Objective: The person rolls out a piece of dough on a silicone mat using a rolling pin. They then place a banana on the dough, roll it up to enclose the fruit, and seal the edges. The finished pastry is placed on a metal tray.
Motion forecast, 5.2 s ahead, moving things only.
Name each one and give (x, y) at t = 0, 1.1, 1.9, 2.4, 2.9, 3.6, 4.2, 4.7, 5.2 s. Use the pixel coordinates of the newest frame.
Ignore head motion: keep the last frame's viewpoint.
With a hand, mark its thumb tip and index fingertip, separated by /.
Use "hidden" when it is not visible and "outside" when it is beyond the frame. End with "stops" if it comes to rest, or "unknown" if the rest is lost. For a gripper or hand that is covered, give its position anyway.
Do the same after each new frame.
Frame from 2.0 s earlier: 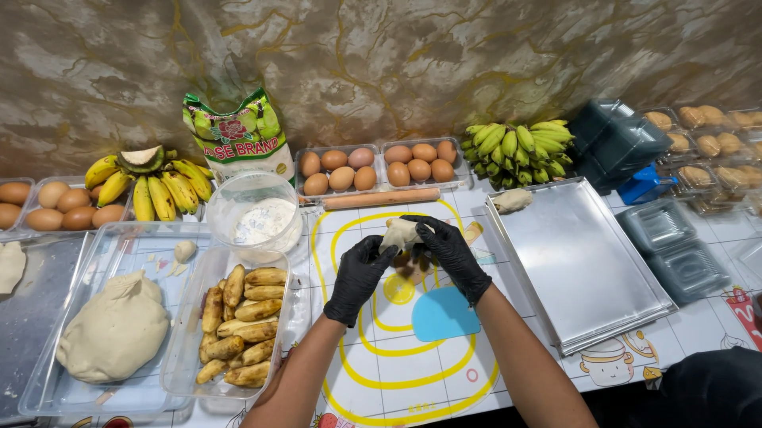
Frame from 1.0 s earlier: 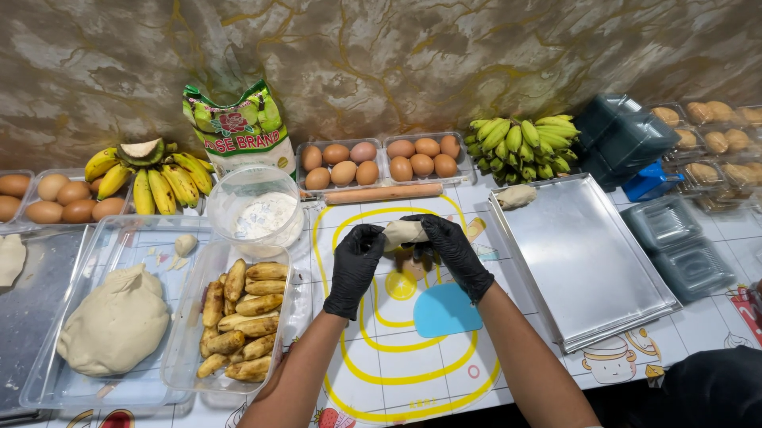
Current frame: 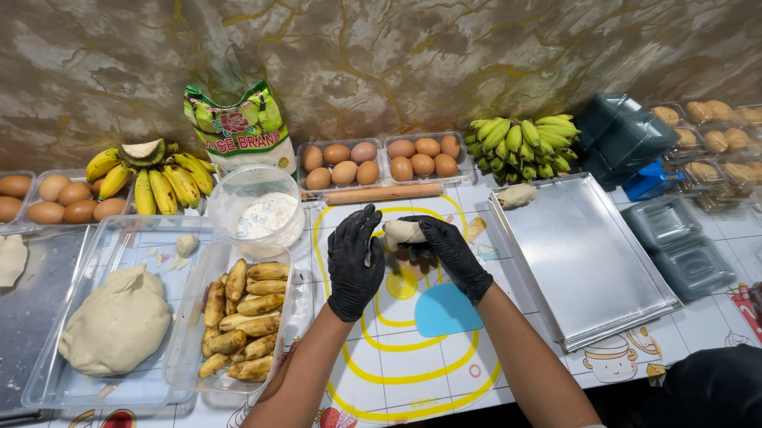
left hand: (372, 240)/(380, 212) (387, 230)/(382, 218) (393, 235)/(384, 217) (396, 238)/(385, 218) (393, 236)/(388, 233) (373, 235)/(373, 223) (400, 248)/(391, 210) (400, 246)/(381, 207) (413, 257)/(402, 214)
right hand: (416, 219)/(401, 224) (407, 235)/(406, 212) (415, 220)/(412, 206) (425, 214)/(421, 209) (419, 217)/(415, 205) (418, 218)/(414, 206) (418, 218)/(410, 207) (417, 216)/(410, 212) (425, 214)/(416, 216)

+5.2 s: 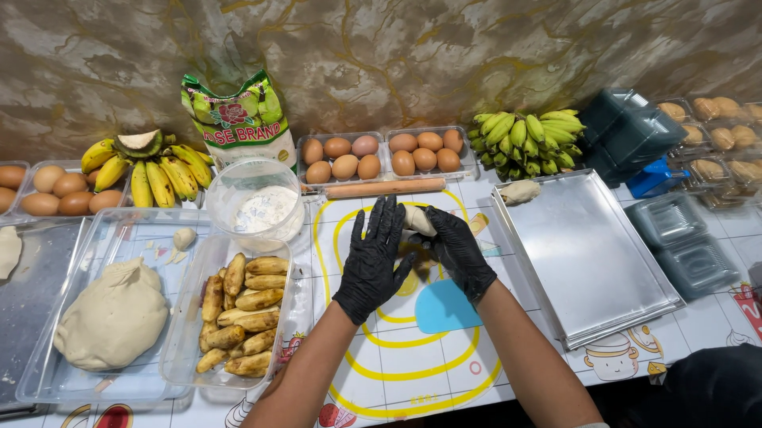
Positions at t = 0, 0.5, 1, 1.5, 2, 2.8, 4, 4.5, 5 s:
dough-wrapped banana pastry: (414, 220) (419, 220) (422, 215) (423, 214) (411, 220) (403, 228) (405, 228) (404, 229) (487, 224)
left hand: (414, 253)/(403, 210) (416, 257)/(417, 217) (415, 258)/(421, 218) (405, 253)/(415, 217) (375, 227)/(370, 200) (385, 224)/(383, 209) (403, 242)/(392, 214) (399, 233)/(387, 215) (381, 227)/(391, 218)
right hand: (426, 210)/(417, 212) (419, 210)/(415, 207) (431, 205)/(419, 213) (431, 203)/(415, 213) (427, 207)/(404, 214) (406, 230)/(403, 210) (412, 216)/(405, 210) (404, 246)/(402, 212) (495, 240)/(488, 211)

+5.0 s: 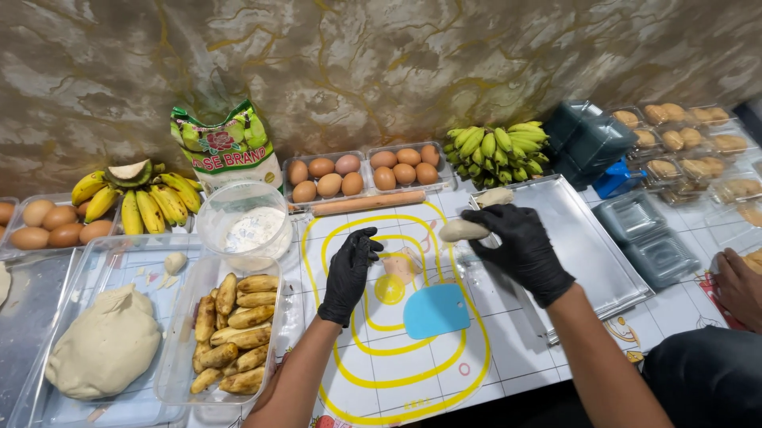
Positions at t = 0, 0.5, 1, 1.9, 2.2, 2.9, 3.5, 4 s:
dough-wrapped banana pastry: (464, 229) (541, 209) (529, 205) (510, 226) (512, 222) (503, 213) stops
left hand: (366, 239)/(375, 230) (368, 242)/(375, 229) (367, 242)/(373, 228) (366, 242)/(374, 227) (365, 241)/(374, 227) (364, 241)/(373, 227) (369, 244)/(375, 229) (388, 265)/(377, 232)
right hand: (473, 244)/(464, 217) (541, 223)/(542, 198) (520, 210)/(540, 202) (514, 243)/(508, 212) (505, 235)/(512, 209) (499, 223)/(516, 200) (515, 218)/(527, 195) (444, 317)/(443, 281)

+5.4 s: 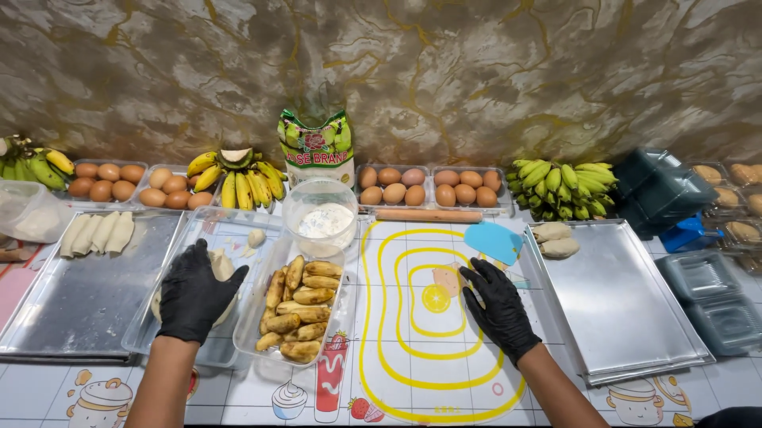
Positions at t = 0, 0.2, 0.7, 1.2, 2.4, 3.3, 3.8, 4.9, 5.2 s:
blue plastic dough scraper: (493, 241) (493, 241) (493, 241) (493, 241) (493, 241) (479, 238) (480, 241) (462, 229) (298, 266)
small dough ball: (256, 237) (256, 237) (245, 222) (368, 262) (446, 299) stops
left hand: (243, 267)/(202, 241) (250, 260)/(227, 233) (249, 222)/(241, 221) (369, 260)/(367, 249) (235, 275)/(205, 259) (153, 243)/(182, 252) (207, 250)/(196, 247) (193, 257)/(187, 256) (202, 250)/(186, 256)
right hand: (466, 288)/(461, 269) (467, 287)/(462, 269) (467, 288)/(461, 271) (452, 292)/(452, 277) (448, 297)/(451, 283) (472, 251)/(478, 227) (476, 260)/(476, 233) (472, 218)/(471, 217) (311, 276)/(291, 261)

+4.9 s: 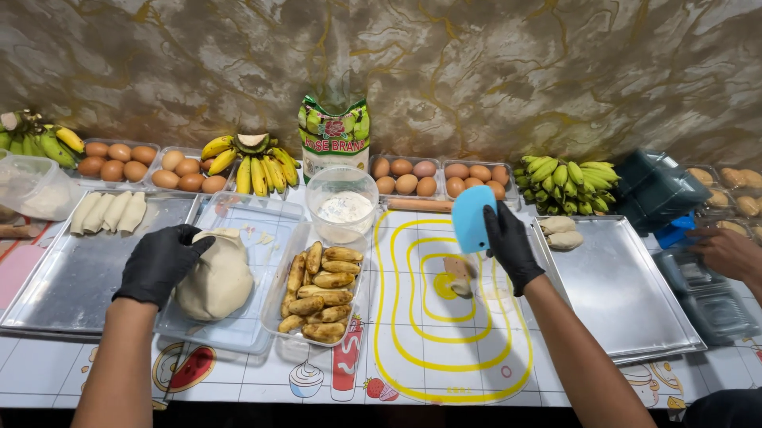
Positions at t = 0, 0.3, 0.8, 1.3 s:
blue plastic dough scraper: (475, 219) (323, 247) (222, 254) (225, 237)
left hand: (210, 241)/(203, 240) (219, 233)/(202, 240) (217, 229)/(206, 234) (217, 217)/(201, 225)
right hand: (486, 209)/(482, 208) (334, 258)/(315, 243) (247, 263)/(233, 247) (261, 245)/(243, 231)

